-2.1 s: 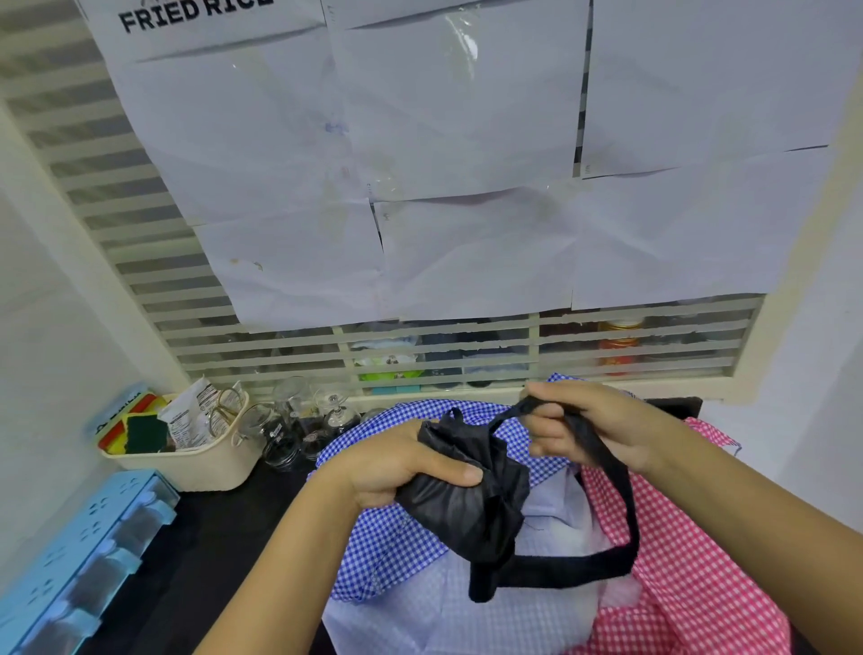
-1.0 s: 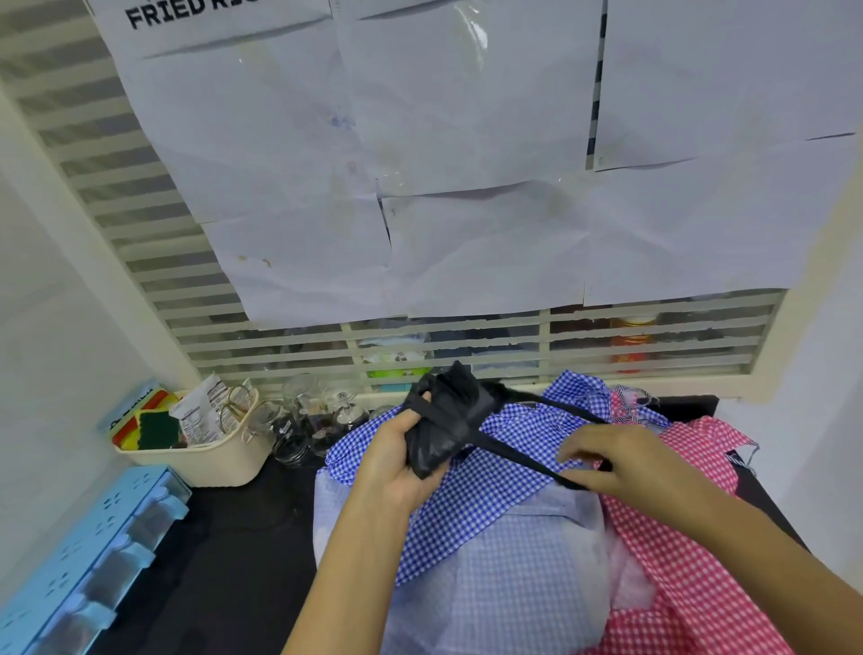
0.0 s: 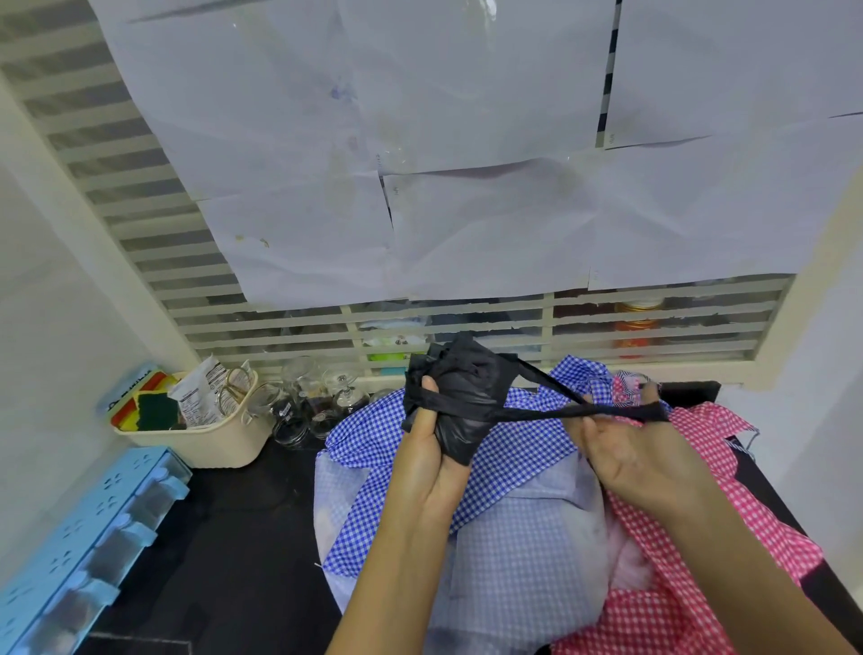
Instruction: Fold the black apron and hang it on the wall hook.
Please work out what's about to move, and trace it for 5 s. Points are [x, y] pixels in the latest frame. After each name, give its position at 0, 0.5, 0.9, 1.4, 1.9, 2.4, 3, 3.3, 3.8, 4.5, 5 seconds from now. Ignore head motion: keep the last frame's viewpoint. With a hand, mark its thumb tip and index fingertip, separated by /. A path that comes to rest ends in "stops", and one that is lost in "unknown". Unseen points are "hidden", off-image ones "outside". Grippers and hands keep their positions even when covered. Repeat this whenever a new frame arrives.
black apron: [461, 394] [451, 403] [458, 362] [515, 426] [530, 457] [519, 430] [469, 315] [361, 298] [122, 272] hidden hidden
left hand: [442, 372]/[457, 358] [430, 399]/[437, 387] [442, 358]/[453, 348] [521, 409]/[528, 405] [522, 463]/[531, 449] [508, 401]/[498, 413] [480, 319]/[469, 307] [370, 288]/[361, 276] [159, 239]/[156, 267] unknown
right hand: [642, 370]/[565, 400] [692, 378]/[641, 388] [581, 360]/[522, 344] [515, 402]/[492, 420] [525, 388]/[512, 393] [507, 358]/[497, 377] [450, 233]/[413, 241] [305, 217]/[287, 226] [100, 170]/[82, 190] unknown

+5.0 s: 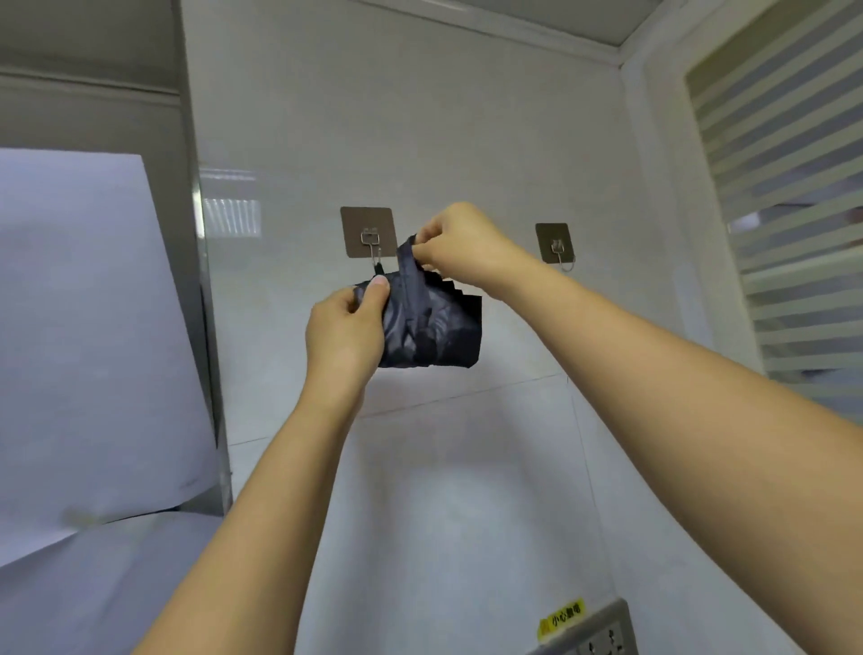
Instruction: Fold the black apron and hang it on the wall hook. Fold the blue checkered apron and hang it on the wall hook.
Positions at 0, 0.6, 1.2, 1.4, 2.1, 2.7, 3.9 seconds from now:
black apron: [426, 320] [401, 293] [396, 297] [397, 306] [392, 333] [399, 332] hidden
left hand: [379, 274]/[380, 316] [359, 260]/[341, 289] [353, 262]/[341, 293] [356, 263]/[332, 266] [360, 304]/[349, 299] [424, 400]/[405, 413] unknown
right hand: [420, 254]/[429, 270] [392, 240]/[399, 242] [370, 242]/[377, 252] [364, 261]/[376, 261] [376, 290]/[378, 250] [472, 340]/[482, 311] unknown

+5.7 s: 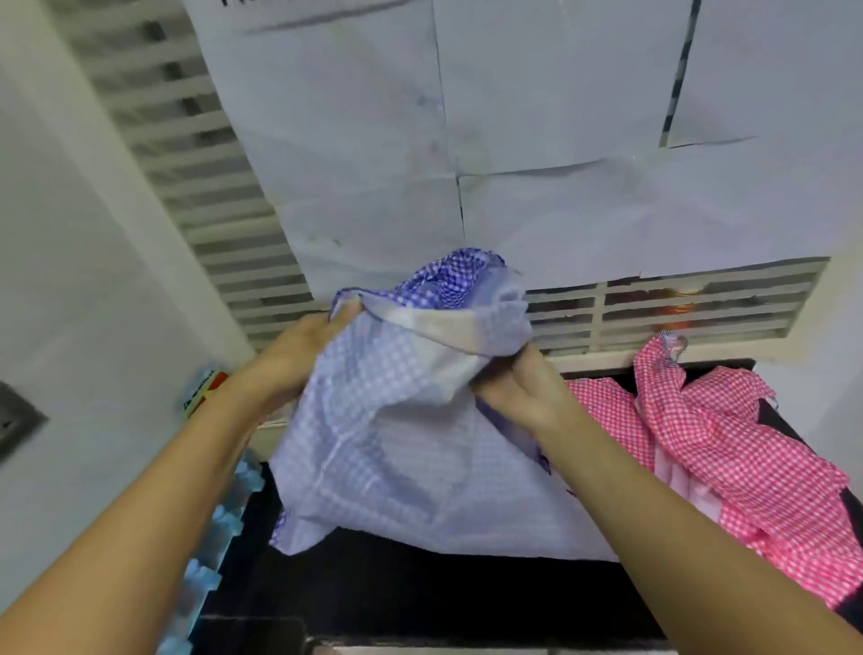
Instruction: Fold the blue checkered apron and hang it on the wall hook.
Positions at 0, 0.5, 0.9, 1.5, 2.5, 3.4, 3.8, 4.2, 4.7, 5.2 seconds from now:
blue checkered apron: [425, 419] [348, 334] [501, 445] [533, 504] [505, 513] [523, 470] [529, 445] [519, 438] [496, 505] [568, 545]
left hand: [369, 299]/[380, 319] [282, 150]/[287, 154] [490, 417]/[492, 410] [521, 569]/[527, 522] [553, 457]/[540, 455] [548, 399]/[529, 329] [558, 346]/[560, 334] [361, 214]/[378, 224] [348, 258]/[345, 283] [417, 304]/[426, 297]
right hand: [494, 318]/[456, 319] [354, 169]/[338, 154] [695, 359]/[699, 347] [643, 458]/[632, 409] [605, 552]/[601, 545] [630, 284]/[647, 279] [570, 235]/[613, 289] [589, 355]/[642, 364] [699, 336]/[694, 361] [838, 390]/[834, 379]

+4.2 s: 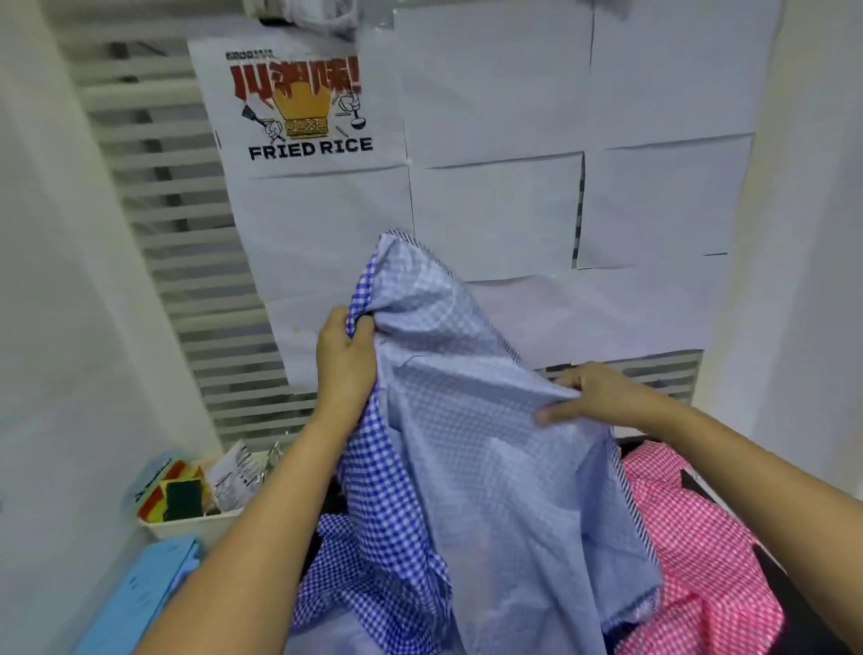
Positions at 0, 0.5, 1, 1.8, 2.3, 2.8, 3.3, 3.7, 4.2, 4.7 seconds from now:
blue checkered apron: [485, 486] [470, 547] [530, 581] [508, 553] [515, 511] [537, 499] [540, 491] [531, 516] [533, 541] [459, 608]
left hand: [362, 312]/[375, 320] [351, 344]/[349, 363] [399, 382]/[406, 376] [441, 379]/[450, 382] [499, 383]/[496, 402] [456, 348]/[449, 352] [488, 346]/[481, 360] [588, 440]/[608, 441] [580, 516]/[575, 459] [425, 550]/[447, 558]
right hand: [533, 419]/[570, 423] [606, 402]/[607, 421] [698, 437]/[697, 431] [642, 488]/[593, 452] [623, 405]/[642, 401] [658, 447]/[659, 416] [598, 357]/[588, 376] [572, 414]/[567, 421] [537, 377]/[517, 374] [616, 476]/[597, 470]

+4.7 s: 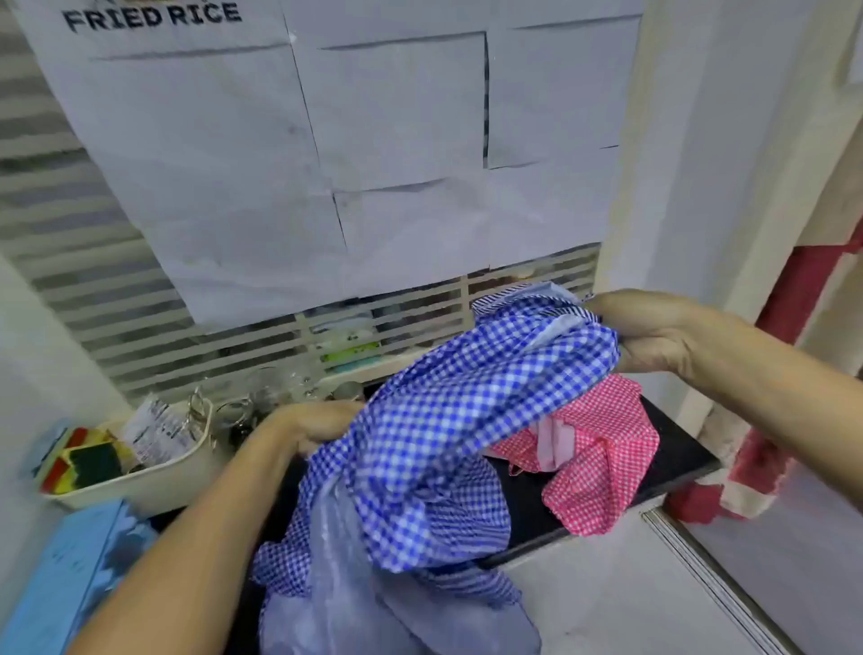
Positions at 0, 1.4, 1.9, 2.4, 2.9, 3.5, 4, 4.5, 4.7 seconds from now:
blue checkered apron: [411, 479] [493, 416] [482, 429] [465, 433] [454, 431] [410, 455] [380, 442] [384, 443] [392, 453]
left hand: [373, 445]/[394, 447] [512, 417]/[457, 403] [459, 414]/[441, 416] [373, 509]/[318, 515] [321, 535]/[296, 507] [288, 530]/[257, 556] [190, 519]/[202, 515] [268, 452]/[233, 468] [333, 484]/[272, 477]
right hand: [537, 337]/[521, 335] [605, 328]/[607, 335] [472, 417]/[448, 401] [461, 329]/[460, 328] [410, 410]/[391, 402] [336, 474]/[327, 467] [332, 432]/[333, 450] [365, 508]/[333, 535] [374, 526]/[355, 558]

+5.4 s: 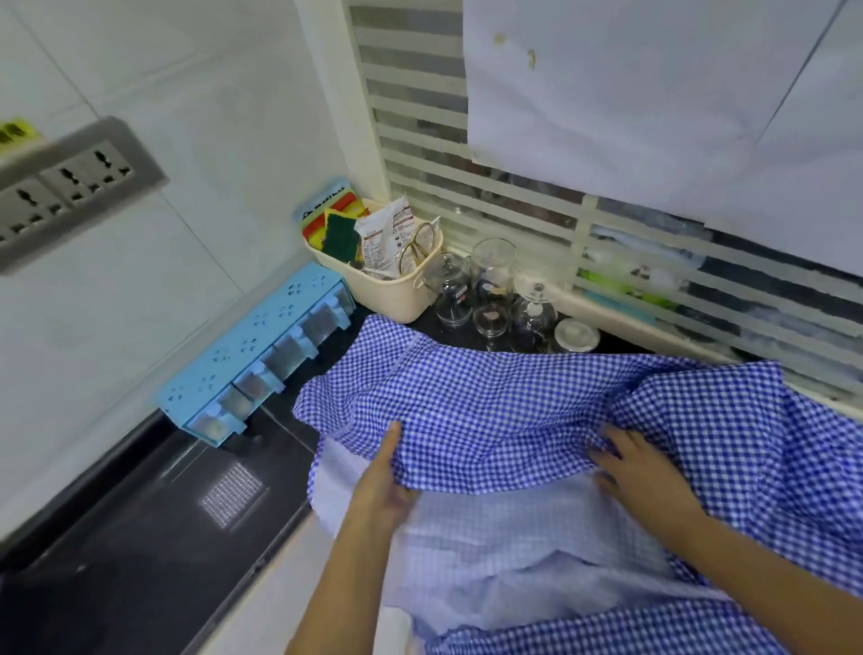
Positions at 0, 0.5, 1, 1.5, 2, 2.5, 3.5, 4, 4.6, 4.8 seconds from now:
blue checkered apron: [566, 493] [620, 536] [636, 559] [600, 532] [576, 492] [565, 503] [594, 474] [592, 496] [619, 534] [631, 552]
left hand: [406, 424]/[419, 427] [461, 453]/[475, 438] [421, 518]/[421, 503] [356, 409]/[342, 401] [345, 413]/[312, 414] [301, 411]/[297, 433] [350, 310]/[336, 334] [433, 427]/[395, 390] [410, 491]/[371, 452] [406, 487]/[369, 449]
right hand: [616, 514]/[604, 474] [596, 486]/[604, 483] [674, 520]/[683, 544] [603, 408]/[613, 393] [583, 432]/[605, 371] [636, 391]/[635, 397] [640, 356]/[646, 350] [544, 513]/[532, 476] [634, 568]/[612, 525] outside/[524, 620]

